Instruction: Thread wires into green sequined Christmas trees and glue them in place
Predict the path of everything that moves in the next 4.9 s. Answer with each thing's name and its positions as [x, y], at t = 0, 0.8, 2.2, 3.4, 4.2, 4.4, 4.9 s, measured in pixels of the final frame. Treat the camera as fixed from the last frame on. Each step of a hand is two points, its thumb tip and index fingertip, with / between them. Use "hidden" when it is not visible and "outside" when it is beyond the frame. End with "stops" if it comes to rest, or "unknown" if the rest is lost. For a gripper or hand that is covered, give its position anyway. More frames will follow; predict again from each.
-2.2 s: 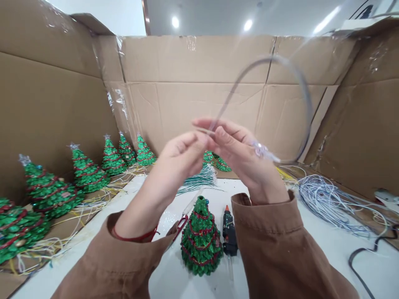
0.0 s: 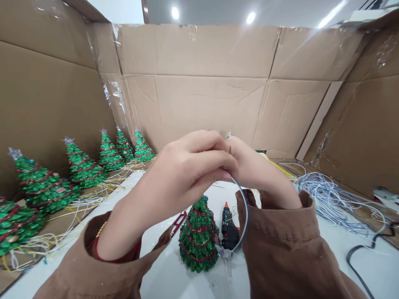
clear star topper with blue and white wires: [224, 253] [234, 259] [227, 263] [227, 229] [239, 196] [235, 193] [226, 186]
left hand: [228, 170]/[238, 178] [210, 160]/[203, 163] [200, 192]/[198, 200] [205, 197]/[206, 200] [204, 196]/[203, 197] [204, 196]/[202, 197] [200, 197]/[200, 197]
right hand: [207, 173]/[220, 179] [196, 185]/[203, 188] [224, 201]/[218, 194] [221, 207]/[212, 187] [221, 189]/[219, 189] [211, 190]/[208, 196] [211, 181]/[208, 185]

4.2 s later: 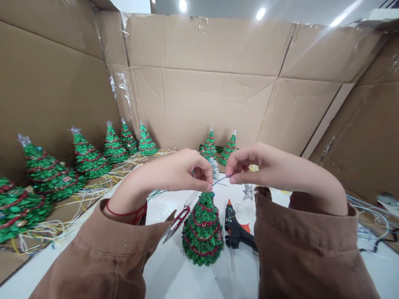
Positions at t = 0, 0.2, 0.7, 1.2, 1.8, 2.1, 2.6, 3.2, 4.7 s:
clear star topper with blue and white wires: [248, 192] [244, 189] [235, 181] [227, 175] [206, 178] [205, 178] [205, 179] [202, 172] [202, 175]
black and orange hot glue gun: [236, 230] [236, 230] [236, 230] [236, 230] [236, 230] [236, 230] [237, 230] [293, 206] [255, 183]
left hand: [212, 190]/[211, 192] [213, 191]/[210, 192] [209, 191]/[208, 191] [209, 192]/[204, 196] [211, 172]/[199, 183] [210, 180]/[195, 191] [202, 181]/[203, 186] [199, 170]/[190, 178] [195, 174]/[193, 183]
right hand: [230, 185]/[228, 185] [220, 185]/[217, 191] [221, 176]/[218, 179] [227, 187]/[221, 180] [210, 182]/[200, 164] [216, 195]/[208, 166] [248, 250]/[243, 231] [307, 214]/[273, 215] [264, 181]/[270, 213]

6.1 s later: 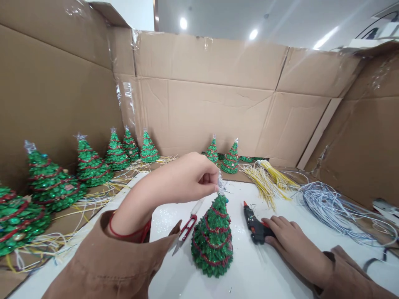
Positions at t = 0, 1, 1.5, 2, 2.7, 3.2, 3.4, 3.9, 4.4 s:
clear star topper with blue and white wires: [220, 183] [229, 184] [223, 180] [225, 180] [222, 181] [217, 187] stops
black and orange hot glue gun: [258, 228] [257, 215] stops
left hand: [213, 191]/[208, 197] [231, 184]/[221, 191] unknown
right hand: [266, 235]/[261, 225] [228, 185]/[232, 188] [221, 188]/[226, 183] [218, 207]/[219, 201] [218, 208]/[220, 202] [224, 183]/[219, 189] [216, 165]/[209, 187] [210, 172]/[211, 205] [208, 177]/[204, 201]

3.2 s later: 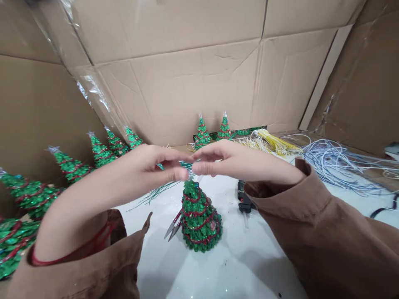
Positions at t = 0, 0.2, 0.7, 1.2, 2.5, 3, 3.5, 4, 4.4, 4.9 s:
right hand: [187, 173]/[190, 178] [177, 153]/[178, 178] [177, 161]/[183, 197] [181, 165]/[179, 193] [180, 184]/[177, 204] [184, 179]/[184, 213] [185, 179]/[183, 210] [187, 174]/[186, 213] [184, 175]/[182, 212] [242, 71]/[208, 110]

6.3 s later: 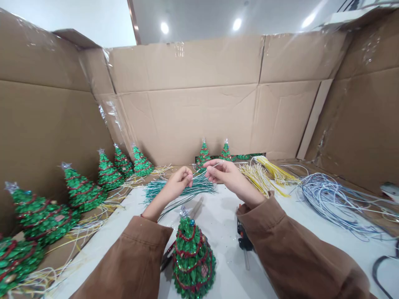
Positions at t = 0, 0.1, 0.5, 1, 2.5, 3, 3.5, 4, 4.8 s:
green and white LED wire: [210, 168] [212, 166] [219, 155] [217, 154] [203, 153] [203, 159] [208, 161] [228, 145] [221, 143]
green and white LED wire: [189, 177] [190, 177] [161, 165] [161, 165] [163, 157] [172, 160] [170, 157] [151, 159] [166, 166]
left hand: [196, 175]/[192, 177] [195, 175]/[193, 176] [148, 159]/[147, 162] [138, 165]/[136, 163] [141, 157]/[136, 161] [158, 156]/[154, 159] [154, 155]/[149, 158] [129, 159]/[122, 165] [182, 173]/[176, 171]
right hand: [205, 168]/[204, 168] [208, 164]/[207, 169] [231, 149]/[228, 153] [239, 147]/[238, 151] [231, 150]/[230, 151] [222, 155]/[221, 153] [221, 157]/[218, 156] [249, 145]/[250, 146] [246, 139]/[243, 138]

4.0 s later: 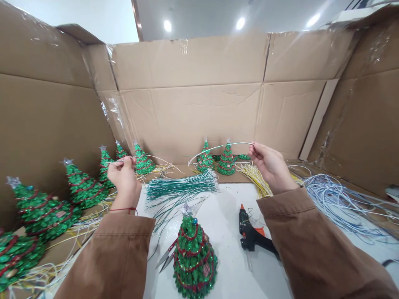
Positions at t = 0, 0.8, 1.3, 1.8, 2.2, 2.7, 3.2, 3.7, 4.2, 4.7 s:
clear star topper with blue and white wires: [187, 209] [187, 209] [187, 209] [187, 209] [187, 209] [187, 209] [187, 209] [187, 209] [189, 181] [184, 172]
green sequined Christmas tree: [195, 258] [195, 258] [195, 258] [195, 258] [195, 258] [195, 258] [195, 258] [195, 258] [194, 233] [188, 243]
green and white LED wire: [231, 144] [225, 141] [229, 150] [236, 152] [244, 139] [237, 162] [243, 166] [266, 162] [268, 168] [248, 230]
green and white LED wire: [153, 157] [169, 164] [175, 178] [175, 179] [178, 168] [188, 175] [187, 173] [177, 199] [175, 174] [165, 161]
left hand: [131, 156]/[124, 162] [185, 171]/[179, 169] [187, 185]/[179, 187] [188, 184]/[189, 189] [191, 171]/[191, 181] [204, 179]/[203, 187] [204, 178]/[198, 185] [183, 231]/[199, 217] [197, 193]/[192, 188] [197, 181]/[184, 180]
right hand: [252, 144]/[254, 145] [251, 138]/[247, 137] [260, 135]/[259, 133] [269, 132]/[270, 133] [242, 142]/[242, 137] [205, 167]/[206, 169] [200, 173]/[201, 177] [216, 166]/[217, 179] [214, 180]/[216, 189] [198, 197]/[195, 202]

